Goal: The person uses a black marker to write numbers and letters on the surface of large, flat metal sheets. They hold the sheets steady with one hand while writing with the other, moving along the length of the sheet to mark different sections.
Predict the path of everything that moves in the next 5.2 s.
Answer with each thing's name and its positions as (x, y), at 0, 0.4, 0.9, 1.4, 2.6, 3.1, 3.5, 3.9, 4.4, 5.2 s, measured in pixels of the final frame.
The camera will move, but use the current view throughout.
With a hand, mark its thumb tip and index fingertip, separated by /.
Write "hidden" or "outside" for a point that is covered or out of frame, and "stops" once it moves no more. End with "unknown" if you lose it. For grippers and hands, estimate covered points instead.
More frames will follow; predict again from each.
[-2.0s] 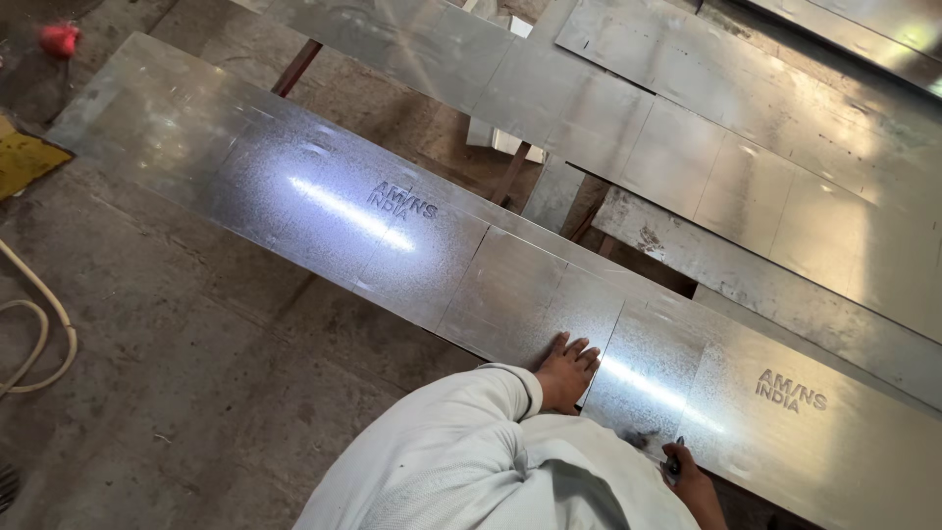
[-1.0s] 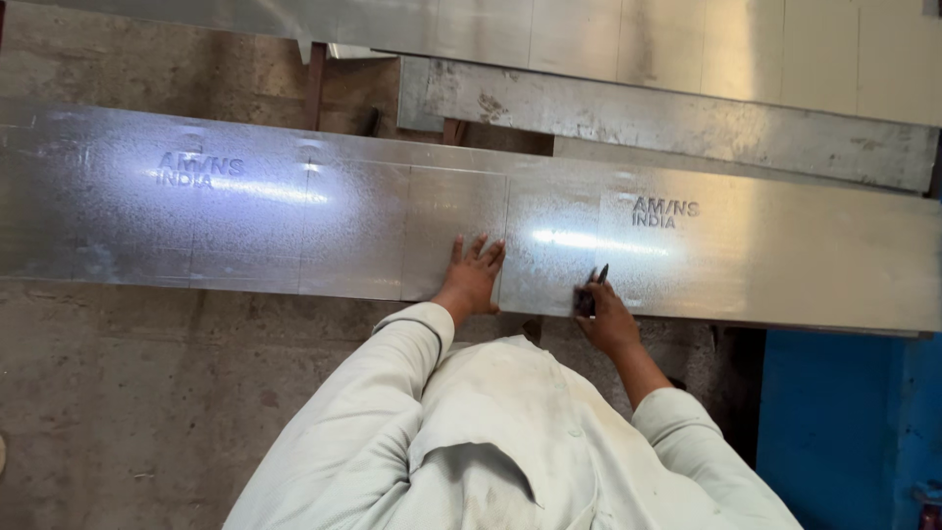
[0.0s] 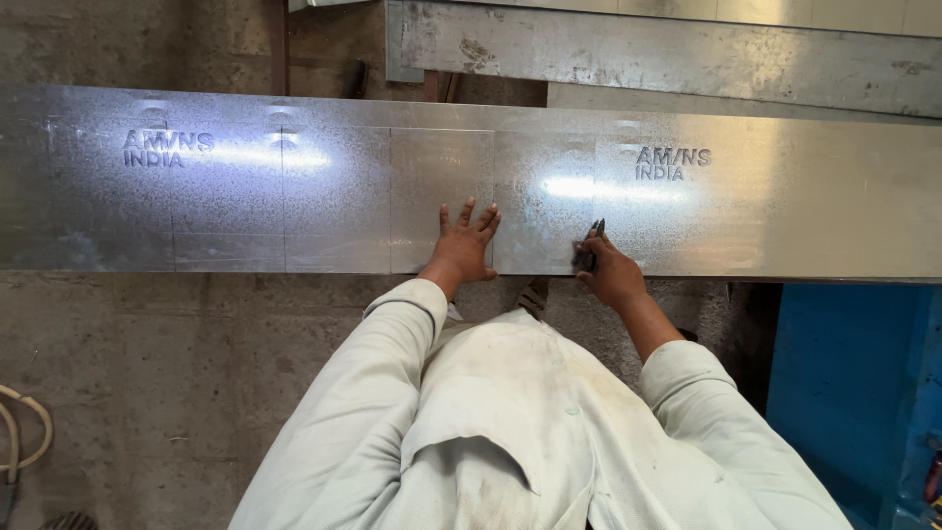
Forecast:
black marker: (598, 237) (603, 237) (600, 238) (598, 233) (576, 220) (638, 222) (596, 176) (590, 151) (582, 159) (560, 263)
small rectangular metal template plate: (545, 203) (550, 203) (547, 203) (544, 201) (516, 187) (505, 182) (510, 191) (515, 208) (517, 214) (497, 185)
left hand: (495, 279)/(498, 213) (498, 278)/(503, 213) (496, 279)/(501, 215) (498, 278)/(497, 214) (480, 252)/(510, 204) (472, 238)/(499, 202) (478, 244)/(501, 215) (478, 253)/(508, 228) (481, 265)/(510, 232) (464, 246)/(487, 204)
right hand: (578, 278)/(588, 246) (583, 277)/(595, 247) (583, 275)/(592, 247) (581, 276)/(589, 247) (559, 248)/(568, 223) (634, 209)/(617, 213) (595, 172)/(590, 169) (588, 147)/(583, 145) (577, 155)/(579, 151) (552, 265)/(555, 257)

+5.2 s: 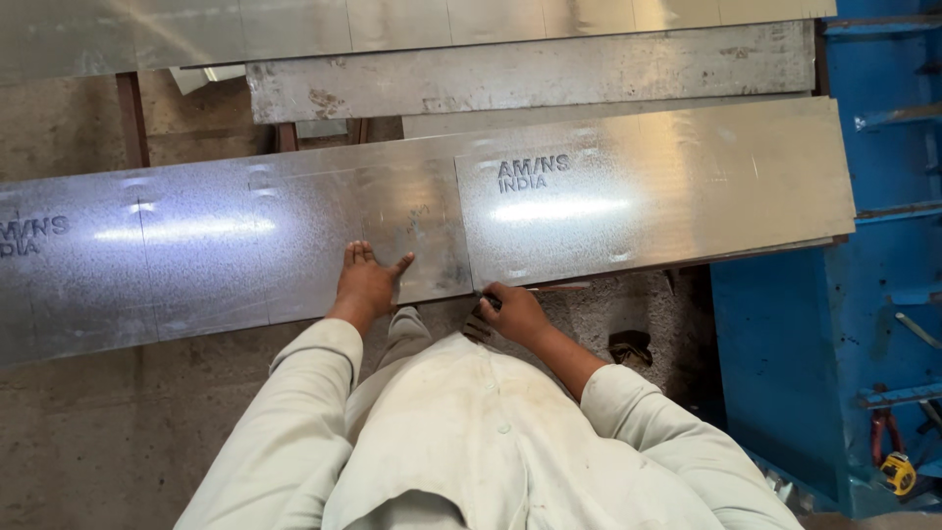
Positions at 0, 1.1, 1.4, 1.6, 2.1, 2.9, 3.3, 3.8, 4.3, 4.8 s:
black marker: (490, 299) (567, 309) (581, 287) (574, 261) stops
small rectangular metal template plate: (417, 231) (456, 247) (495, 220) (499, 219) (508, 227) stops
left hand: (392, 295)/(410, 251) (440, 309)/(469, 285) (478, 281)/(500, 266) (479, 287)/(499, 260) (483, 299)/(486, 250) (474, 305)/(472, 257) (476, 306)/(475, 261) stops
right hand: (482, 302)/(486, 293) (555, 305)/(553, 297) (563, 290)/(568, 281) (554, 291)/(567, 259) (555, 286)/(558, 258) (555, 292)/(562, 263) stops

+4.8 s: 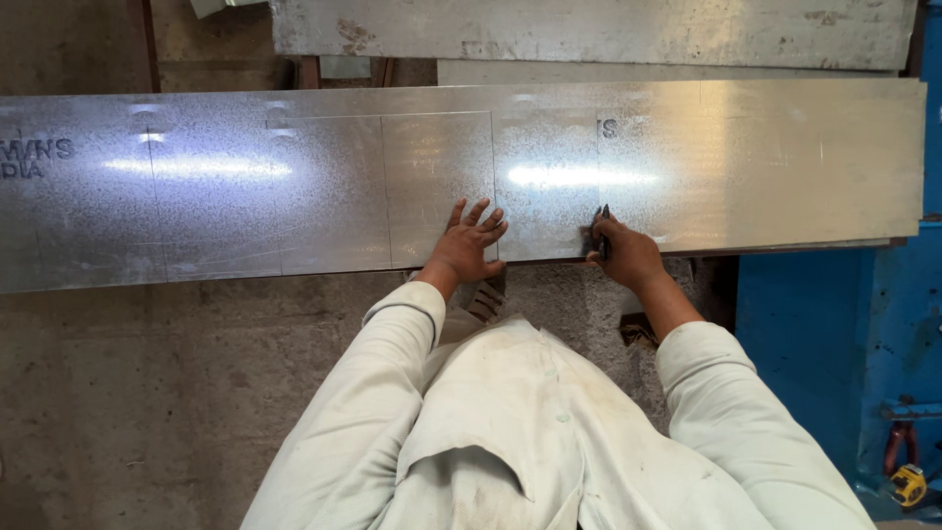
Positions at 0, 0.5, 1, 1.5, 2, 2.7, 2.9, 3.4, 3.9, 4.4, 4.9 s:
black marker: (603, 230) (602, 228) (603, 228) (600, 231) (601, 228) (649, 204) (638, 185) (605, 119) (604, 116) (603, 194) (600, 303)
small rectangular metal template plate: (546, 184) (544, 187) (541, 185) (542, 187) (542, 186) (529, 179) (526, 178) (529, 184) (529, 186) (528, 185) (521, 187)
left hand: (503, 265)/(504, 223) (502, 264)/(506, 219) (498, 263)/(504, 220) (494, 264)/(503, 221) (501, 262)/(514, 211) (506, 224)/(535, 212) (502, 229)/(534, 216) (504, 234)/(534, 221) (504, 237)/(534, 225) (503, 240)/(530, 225) (497, 253)/(523, 226)
right hand: (587, 257)/(598, 233) (587, 256)/(594, 227) (587, 256)/(590, 230) (583, 258)/(593, 232) (584, 255)/(592, 223) (661, 193)/(637, 192) (640, 180)/(636, 170) (603, 114)/(601, 108) (600, 108)/(599, 105) (595, 189)/(596, 190) (591, 303)/(593, 298)

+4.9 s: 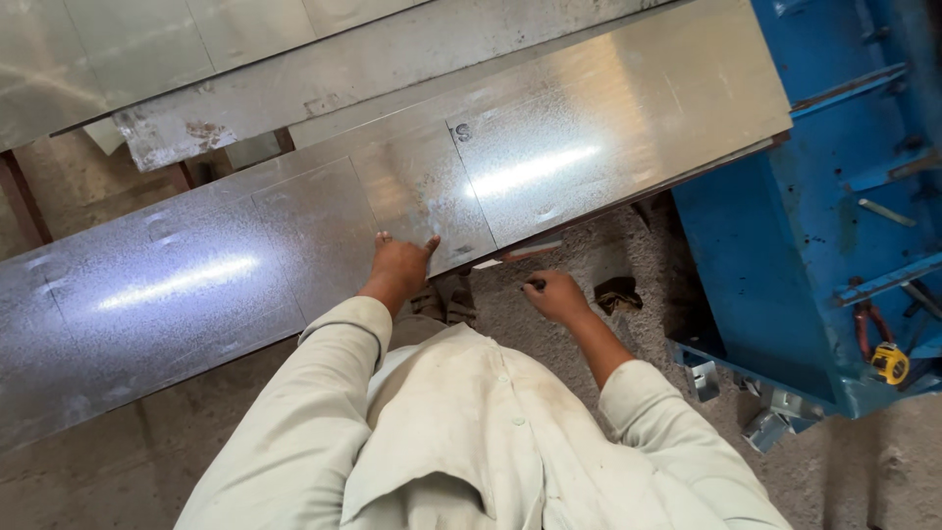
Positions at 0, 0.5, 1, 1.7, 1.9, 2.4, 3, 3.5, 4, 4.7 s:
black marker: (534, 284) (576, 300) (589, 247) (564, 196) (566, 203) (568, 197) stops
small rectangular metal template plate: (422, 202) (441, 212) (440, 226) (483, 190) (494, 190) (495, 183) stops
left hand: (421, 269)/(438, 236) (439, 287)/(448, 254) (435, 299)/(455, 280) (482, 267)/(476, 238) (477, 275)/(458, 229) stops
right hand: (525, 287)/(528, 281) (560, 304)/(560, 292) (576, 249)/(574, 239) (555, 251)/(546, 208) (558, 244)/(549, 213) (558, 237)/(554, 209) (557, 237)/(555, 205) (558, 236)/(554, 201) (558, 237)/(554, 204) (557, 238)/(559, 209)

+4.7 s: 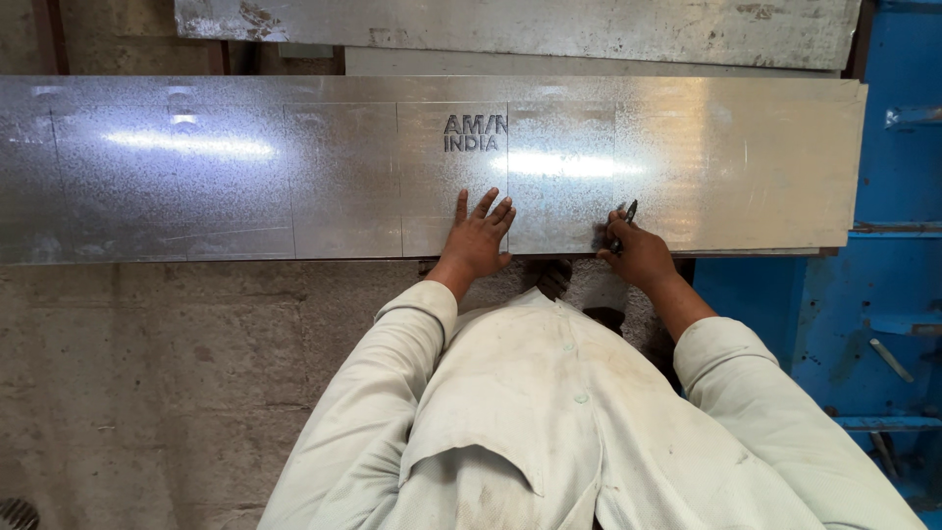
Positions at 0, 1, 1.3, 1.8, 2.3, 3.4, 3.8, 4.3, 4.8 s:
black marker: (627, 219) (625, 218) (625, 220) (614, 215) (618, 169) (592, 116) (593, 215) (610, 274) (645, 275)
small rectangular metal template plate: (561, 178) (561, 177) (561, 178) (544, 175) (515, 176) (513, 176) (517, 173) (515, 169) (507, 166)
right hand: (598, 255)/(610, 227) (598, 256)/(612, 238) (598, 256)/(609, 233) (593, 241)/(599, 215) (619, 161)/(613, 155) (589, 105)/(589, 120) (582, 207)/(585, 219) (598, 271)/(602, 270) (630, 273)/(628, 266)

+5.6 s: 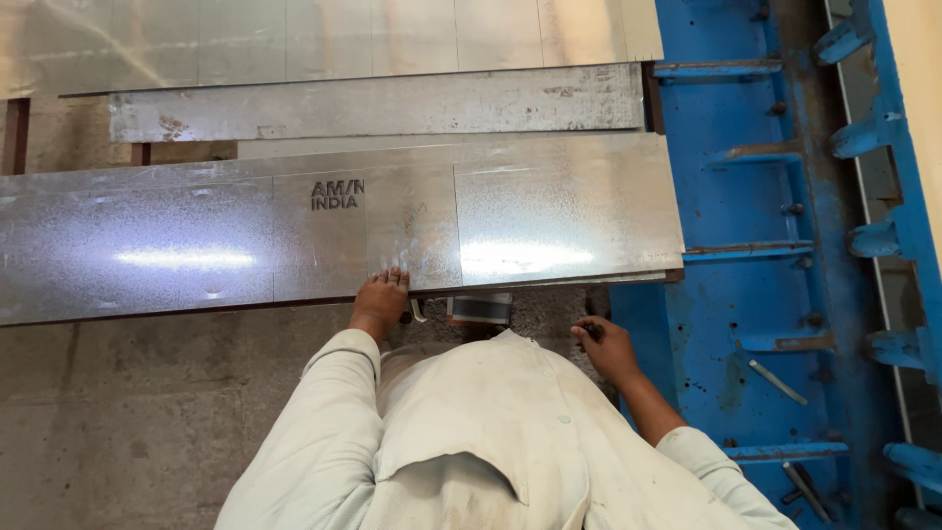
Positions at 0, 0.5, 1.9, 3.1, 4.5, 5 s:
black marker: (590, 330) (594, 333) (545, 262) (533, 266) stops
small rectangular metal template plate: (412, 230) (413, 242) (471, 217) stops
left hand: (398, 289)/(403, 270) (398, 300)/(400, 293) (450, 294)/(437, 235) (433, 294)/(428, 238) (438, 292)/(431, 239) (439, 290)/(432, 237)
right hand: (572, 330)/(577, 325) (577, 334)/(583, 324) (524, 286)/(534, 254) (524, 275)/(527, 263) stops

